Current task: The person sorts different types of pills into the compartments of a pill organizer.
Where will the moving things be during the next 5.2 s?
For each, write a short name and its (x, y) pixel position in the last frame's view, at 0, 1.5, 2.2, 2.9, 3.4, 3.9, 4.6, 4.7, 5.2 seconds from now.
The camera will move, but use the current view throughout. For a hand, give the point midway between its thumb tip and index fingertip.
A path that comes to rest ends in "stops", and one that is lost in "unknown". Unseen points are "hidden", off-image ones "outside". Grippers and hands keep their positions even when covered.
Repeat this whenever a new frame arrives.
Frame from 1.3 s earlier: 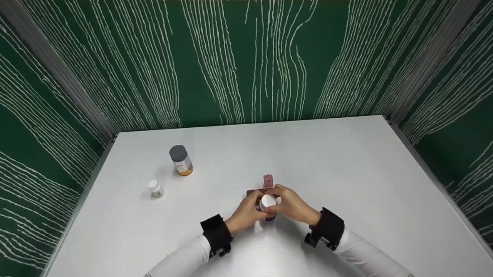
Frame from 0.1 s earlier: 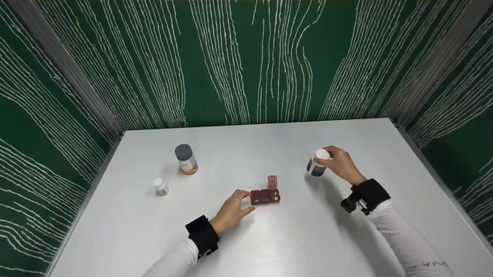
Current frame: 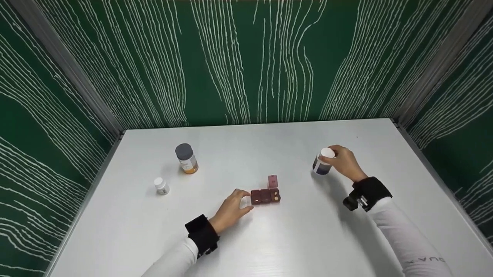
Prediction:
left hand: (262, 199) (271, 196) (271, 196) (266, 195) (268, 197) (268, 197) (268, 196) (267, 193) (210, 152)
right hand: (332, 153) (288, 181) (291, 203) (283, 193) (273, 196) (275, 194) (272, 177) (272, 175) (302, 184)

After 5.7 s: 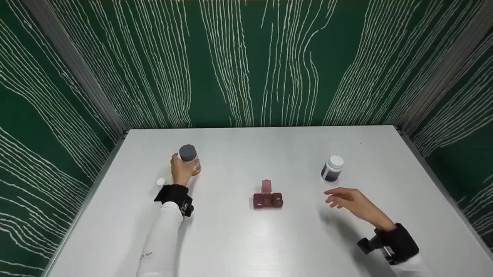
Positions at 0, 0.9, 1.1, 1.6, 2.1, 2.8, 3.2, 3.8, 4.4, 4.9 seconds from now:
large pill bottle with white and orange label: (193, 164) (212, 163) (238, 176) (271, 213) (273, 219) stops
gray bottle cap with red inside: (188, 152) (208, 151) (236, 162) (273, 200) (275, 208) stops
left hand: (198, 155) (223, 155) (249, 168) (286, 205) (287, 214) stops
right hand: (338, 195) (342, 202) (334, 203) (311, 203) (284, 208) stops

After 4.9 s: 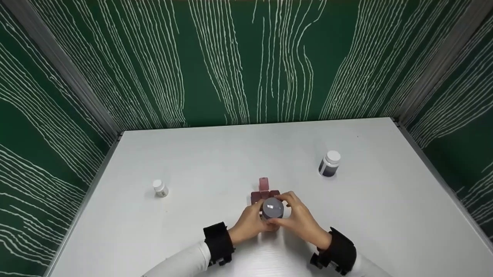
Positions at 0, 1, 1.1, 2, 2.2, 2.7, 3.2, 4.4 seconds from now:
gray bottle cap with red inside: (273, 208) (272, 208) (273, 208) (271, 206) (272, 208) (274, 212) (291, 185) (301, 176)
right hand: (281, 207) (280, 207) (282, 206) (278, 208) (279, 210) (280, 212) (297, 186) (311, 174)

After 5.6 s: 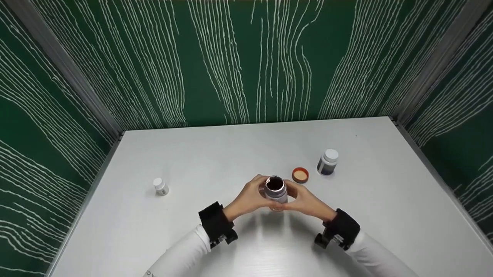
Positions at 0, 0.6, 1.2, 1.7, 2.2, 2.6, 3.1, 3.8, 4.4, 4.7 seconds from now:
large pill bottle with white and orange label: (276, 191) (285, 185) (282, 187) (280, 186) (279, 186) stops
left hand: (289, 191) (270, 192) (269, 198) stops
right hand: (285, 194) (296, 185) (294, 185) (291, 181) (291, 179) stops

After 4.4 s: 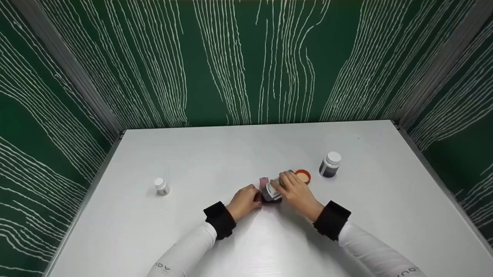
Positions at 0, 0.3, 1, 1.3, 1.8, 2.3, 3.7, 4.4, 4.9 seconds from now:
large pill bottle with white and orange label: (277, 188) (277, 187) (285, 188) (287, 184) (275, 202) (269, 206) stops
gray bottle cap with red inside: (303, 177) (303, 177) (303, 177) (303, 177) (303, 177) (303, 177) (300, 175) (281, 179) (271, 195)
left hand: (270, 200) (271, 201) (271, 200) (270, 198) (272, 192) (281, 205) stops
right hand: (289, 181) (290, 181) (294, 186) (296, 185) (281, 203) (275, 205) (306, 176) (290, 176) (285, 196)

